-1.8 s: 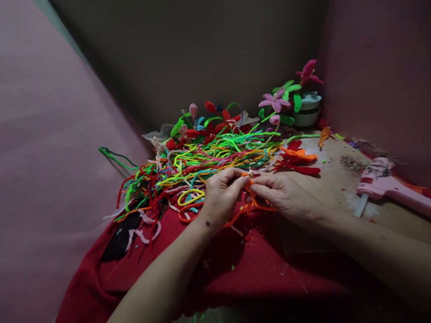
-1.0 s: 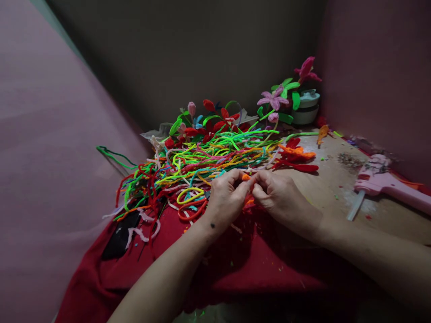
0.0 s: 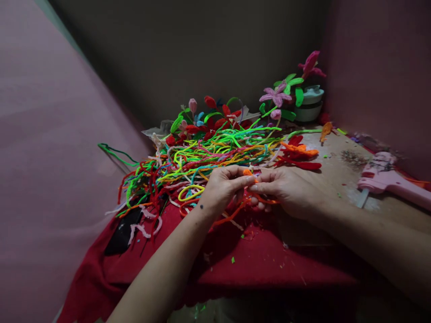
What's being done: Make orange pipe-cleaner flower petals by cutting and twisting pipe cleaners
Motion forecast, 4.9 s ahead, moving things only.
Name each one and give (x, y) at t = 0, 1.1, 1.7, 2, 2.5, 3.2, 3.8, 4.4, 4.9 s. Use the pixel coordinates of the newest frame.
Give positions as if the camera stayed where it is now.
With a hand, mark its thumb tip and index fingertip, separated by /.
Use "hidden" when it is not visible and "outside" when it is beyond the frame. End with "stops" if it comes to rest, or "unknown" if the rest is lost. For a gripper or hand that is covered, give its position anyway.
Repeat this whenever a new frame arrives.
orange pipe-cleaner petal: (249, 175) (255, 175) (258, 189) (262, 179) (260, 180) (258, 173) stops
left hand: (258, 178)/(253, 182) (257, 176)/(251, 186) (254, 190)/(255, 197) (253, 176)/(253, 181) (257, 178)/(255, 186) (251, 183)/(251, 190) (249, 183)/(250, 185) (248, 183)/(249, 183) (259, 185)/(254, 193)
right hand: (249, 190)/(255, 197) (251, 189)/(258, 196) (255, 172)/(261, 183) (260, 165)/(265, 178) (257, 169)/(260, 177) (253, 179)/(253, 180) (257, 179)/(251, 181) (252, 181)/(250, 185) (255, 176)/(255, 181)

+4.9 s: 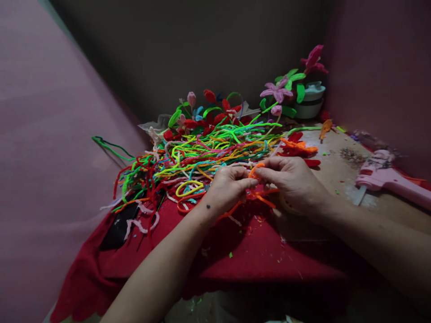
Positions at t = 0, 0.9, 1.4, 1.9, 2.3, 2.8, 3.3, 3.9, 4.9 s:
orange pipe-cleaner petal: (256, 171) (255, 174) (252, 169) (255, 166) (247, 168) (245, 168) (246, 173) (255, 177) (260, 161)
left hand: (258, 181)/(253, 188) (259, 187)/(251, 192) (253, 177)/(253, 184) (253, 169)/(250, 169) (255, 172)/(254, 173) (254, 169)/(251, 176) (250, 167)/(248, 171) (254, 175)/(255, 172) (259, 177)/(252, 184)
right hand: (255, 171)/(255, 176) (254, 171)/(255, 176) (253, 169)/(253, 174) (250, 175)/(245, 175) (244, 184)/(250, 193) (246, 185)/(251, 193) (247, 187)/(253, 196) (251, 189)/(253, 198) (253, 170)/(254, 174)

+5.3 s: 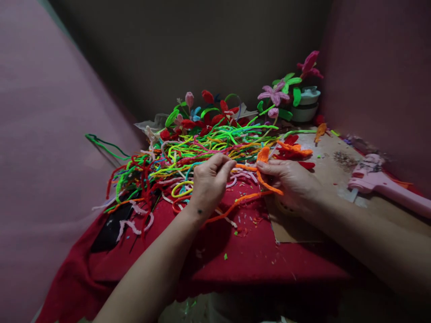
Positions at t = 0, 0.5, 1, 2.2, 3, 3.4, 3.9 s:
orange pipe-cleaner petal: (263, 158) (264, 156) (261, 160) (259, 157) (244, 170) (244, 171) (241, 174)
left hand: (236, 163)/(233, 173) (259, 173)/(259, 179) (266, 181)/(264, 188) (230, 152)/(232, 168) (252, 176)/(253, 176) (253, 173)/(251, 181) (245, 167)/(245, 177)
right hand: (255, 164)/(260, 168) (257, 162)/(257, 163) (252, 165)/(254, 166) (253, 164)/(253, 170) (247, 181)/(251, 188) (247, 182)/(255, 191) (249, 187)/(259, 198)

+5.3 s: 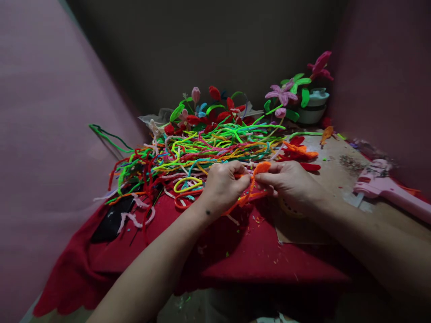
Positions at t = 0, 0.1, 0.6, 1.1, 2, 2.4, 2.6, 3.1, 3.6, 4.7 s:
orange pipe-cleaner petal: (261, 169) (261, 169) (265, 165) (264, 170) (266, 167) (268, 162) (269, 161) (274, 161) (285, 154) (306, 146)
left hand: (248, 177)/(248, 183) (252, 181)/(252, 186) (255, 174)/(254, 181) (255, 177)/(254, 182) (258, 177)/(261, 197) (259, 178)/(255, 186) (258, 173)/(262, 188) (259, 176)/(259, 189) (258, 173)/(257, 182) (295, 147)/(287, 147)
right hand: (257, 180)/(258, 184) (256, 180)/(259, 183) (257, 171)/(255, 169) (258, 174)/(262, 182) (258, 177)/(258, 177) (260, 171)/(274, 177) (260, 170)/(272, 177) (259, 168)/(261, 172) (272, 151)/(269, 167) (245, 204)/(256, 214)

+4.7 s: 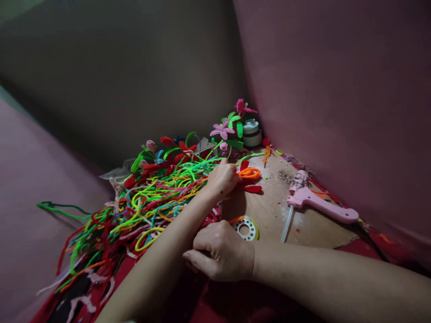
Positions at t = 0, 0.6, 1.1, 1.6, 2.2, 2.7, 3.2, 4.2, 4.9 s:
orange pipe-cleaner petal: (246, 174) (243, 167) (251, 172) (246, 169) (245, 164) (249, 171) stops
long orange pipe cleaner: (234, 221) (234, 221) (234, 221) (234, 221) (234, 221) (234, 221) (234, 221) (198, 220) (188, 246)
left hand: (240, 176)/(236, 176) (236, 169)/(235, 170) (243, 178)/(246, 179) (238, 174)/(237, 175) (236, 170)/(236, 170) (241, 177)/(239, 179) (226, 179)/(227, 180) (196, 226)/(191, 235) (192, 232)/(192, 236)
right hand: (186, 258)/(202, 264) (187, 255)/(204, 260) (186, 256)/(204, 261) (186, 256)/(202, 260) (185, 257)/(202, 260) (186, 259)/(202, 262) (188, 249)/(206, 259) (195, 221)/(206, 235) (201, 207)/(204, 207)

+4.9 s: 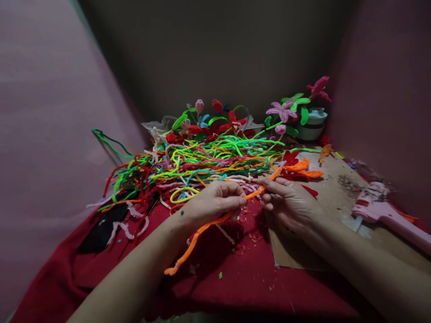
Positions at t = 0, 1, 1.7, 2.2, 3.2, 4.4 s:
long orange pipe cleaner: (228, 214) (232, 243) (259, 244) (266, 238) (258, 192) (254, 189)
left hand: (251, 201)/(246, 205) (246, 202)/(248, 206) (244, 200)/(243, 209) (245, 189)/(246, 201) (250, 200)/(254, 209) (251, 203)/(253, 215)
right hand: (260, 180)/(259, 182) (251, 197)/(256, 205) (260, 197)/(257, 199) (256, 193)/(258, 188) (264, 178)/(260, 182) (257, 188)/(254, 188)

